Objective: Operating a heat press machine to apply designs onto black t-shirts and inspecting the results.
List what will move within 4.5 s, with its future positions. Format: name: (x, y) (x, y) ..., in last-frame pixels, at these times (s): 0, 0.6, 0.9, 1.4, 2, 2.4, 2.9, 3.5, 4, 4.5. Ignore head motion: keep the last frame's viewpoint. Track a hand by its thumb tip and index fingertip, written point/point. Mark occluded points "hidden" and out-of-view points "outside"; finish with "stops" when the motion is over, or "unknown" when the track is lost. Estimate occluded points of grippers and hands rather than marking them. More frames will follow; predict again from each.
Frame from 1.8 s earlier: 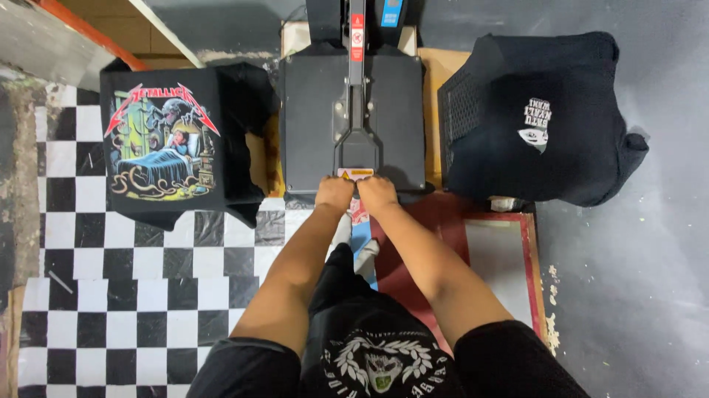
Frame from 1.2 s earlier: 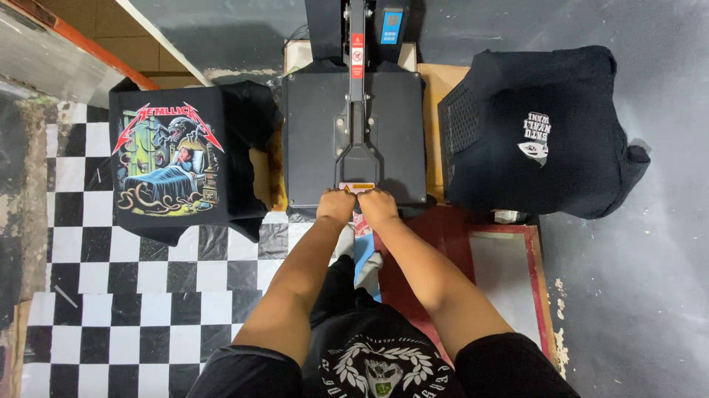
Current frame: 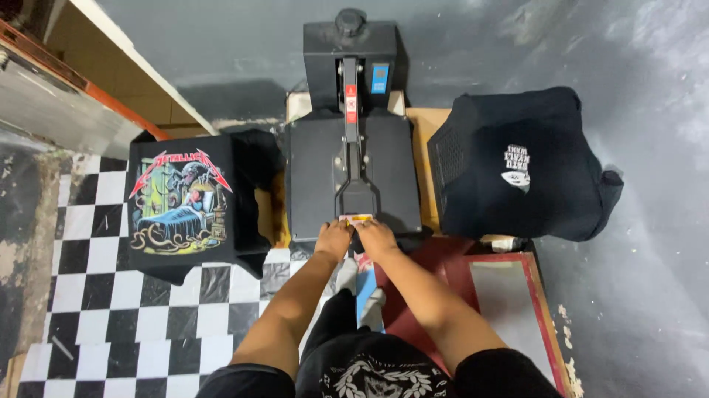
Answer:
heat press upper plate with lever handle: (352, 177) (361, 157) (361, 136) (347, 46) (346, 28) stops
black t-shirt printed INDONESIA GELAP / KABAR BURUK: hidden hidden (356, 207) (356, 207) (356, 207) (356, 207) (356, 207) (348, 167) (349, 178) (353, 177)
left hand: (345, 243)/(349, 230) (357, 214)/(354, 200) (359, 167)/(357, 147) outside outside (324, 40)/(312, 8) (338, 168)/(333, 155) (295, 182)/(283, 182) (291, 213)/(282, 217) (339, 207)/(336, 186)
right hand: (363, 236)/(357, 227) (376, 212)/(375, 199) (381, 161)/(380, 143) outside outside (377, 40)/(383, 9) (387, 156)/(391, 137) (402, 175)/(418, 172) (400, 208)/(405, 208) (349, 201)/(353, 180)

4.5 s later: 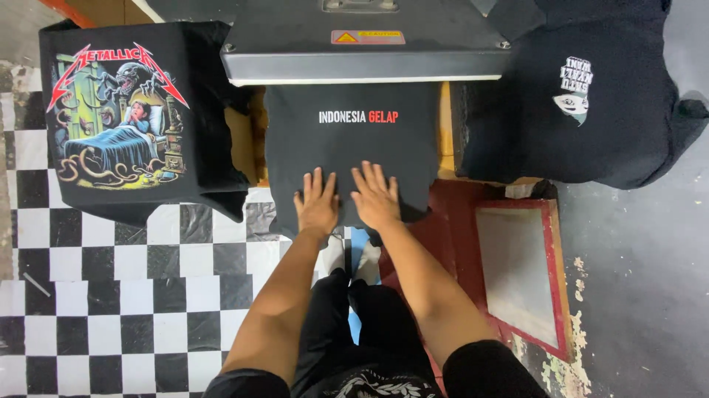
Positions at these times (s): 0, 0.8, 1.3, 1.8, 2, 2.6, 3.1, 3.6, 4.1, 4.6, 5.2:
heat press upper plate with lever handle: (366, 29) (366, 29) (366, 29) (366, 29) (366, 29) (366, 29) outside outside outside (357, 10) (356, 74)
black t-shirt printed INDONESIA GELAP / KABAR BURUK: (352, 155) (348, 139) (337, 117) (357, 92) (357, 92) (357, 92) (357, 92) (357, 92) (357, 92) hidden hidden
left hand: (337, 198)/(332, 173) (284, 162)/(271, 164) (309, 185)/(319, 151) (329, 166)/(322, 137) (357, 147)/(352, 116) outside outside outside outside (335, 107)/(349, 72) (346, 149)/(348, 146)
right hand: (349, 194)/(353, 167) (415, 161)/(420, 155) (378, 174)/(372, 142) (385, 165)/(389, 133) (395, 140)/(401, 110) outside outside outside outside (372, 86)/(363, 73) (371, 147)/(366, 148)

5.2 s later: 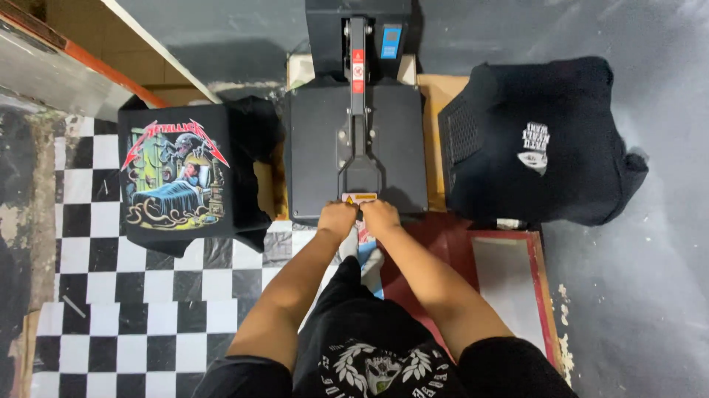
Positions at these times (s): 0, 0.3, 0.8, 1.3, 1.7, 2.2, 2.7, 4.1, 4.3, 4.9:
heat press upper plate with lever handle: (358, 150) (357, 150) (358, 151) (358, 156) (358, 154) (358, 155) (360, 148) (354, 65) (355, 72) (345, 55)
left hand: (348, 213)/(351, 211) (347, 214)/(352, 211) (349, 215)/(354, 211) (348, 220)/(354, 215) (350, 219)/(354, 215) (351, 220)/(355, 214) (357, 219)/(357, 206) outside outside (279, 19)/outside
right hand: (369, 213)/(365, 213) (368, 213)/(365, 213) (367, 215)/(364, 214) (368, 219)/(364, 217) (369, 217)/(365, 217) (370, 218)/(367, 218) (371, 215)/(367, 208) outside outside (382, 14)/outside

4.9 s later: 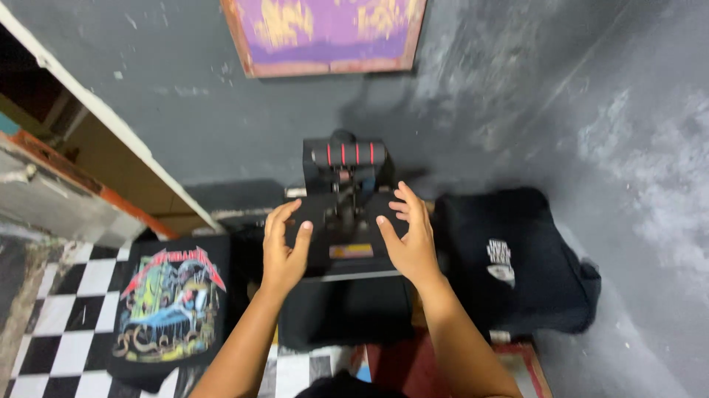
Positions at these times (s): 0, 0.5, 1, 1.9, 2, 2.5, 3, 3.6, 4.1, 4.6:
black t-shirt printed INDONESIA GELAP / KABAR BURUK: (346, 312) (346, 312) (348, 290) (338, 308) (334, 316) (319, 356) outside outside outside outside
left hand: (309, 224)/(298, 202) (311, 312)/(311, 305) (287, 318)/(276, 318) (274, 329)/(273, 330) (268, 329)/(266, 330) (282, 344)/(287, 336) outside (333, 352)/(337, 337) outside/(358, 393) outside
right hand: (381, 220)/(402, 183) (386, 309)/(392, 290) (409, 325)/(416, 309) (399, 324)/(402, 317) (399, 326)/(396, 319) (381, 364)/(376, 355) (349, 334)/(349, 321) (402, 392)/(395, 371) (410, 390)/(406, 376) outside

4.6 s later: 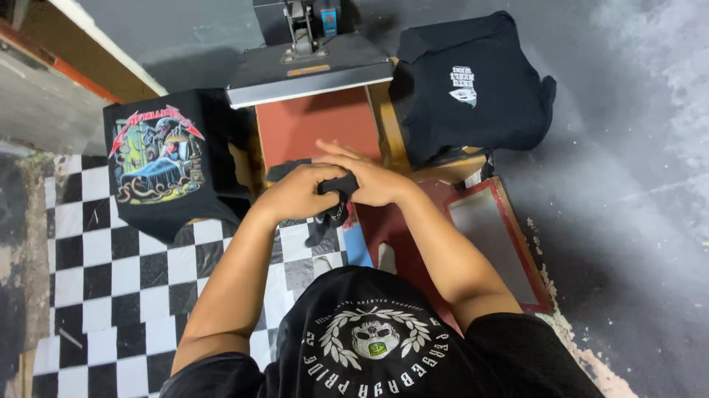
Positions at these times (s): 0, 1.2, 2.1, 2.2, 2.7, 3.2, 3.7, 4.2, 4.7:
black t-shirt printed INDONESIA GELAP / KABAR BURUK: (327, 197) (266, 190) (258, 200) (257, 199) (269, 237) (252, 241) (171, 241) (140, 236) (130, 238)
left hand: (335, 196)/(346, 182) (222, 189)/(213, 177) (204, 177)/(200, 176) (220, 180)/(215, 179) (264, 244)/(275, 227) (191, 225)/(191, 223) (86, 229)/(87, 229) (23, 240)/(22, 238) outside
right hand: (351, 192)/(316, 153) (317, 162)/(325, 155) (316, 174)/(325, 162) (302, 173)/(312, 163) (279, 207)/(272, 198) (279, 194)/(271, 188) (224, 185)/(231, 182) (188, 177)/(195, 175) (192, 166)/(193, 161)

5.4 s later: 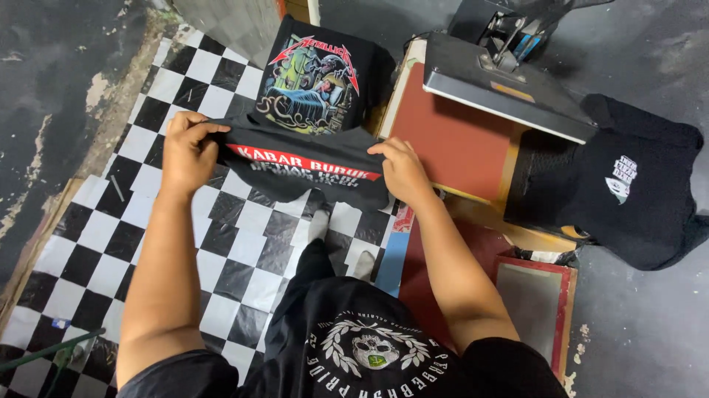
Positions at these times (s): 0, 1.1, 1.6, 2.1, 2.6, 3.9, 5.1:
black t-shirt printed INDONESIA GELAP / KABAR BURUK: (301, 164) (328, 95) (334, 100) (337, 100) (330, 103) stops
left hand: (210, 143)/(223, 129) (281, 140)/(277, 113) (260, 143)/(260, 138) (263, 157)/(261, 136) (343, 168)/(345, 144) (603, 251)/(608, 239) (638, 253)/(640, 250)
right hand: (391, 156)/(374, 145) (332, 144)/(336, 117) (353, 175)/(344, 152) (352, 175)/(344, 163) (364, 168)/(361, 142) (645, 253)/(656, 244) (654, 255)/(658, 256)

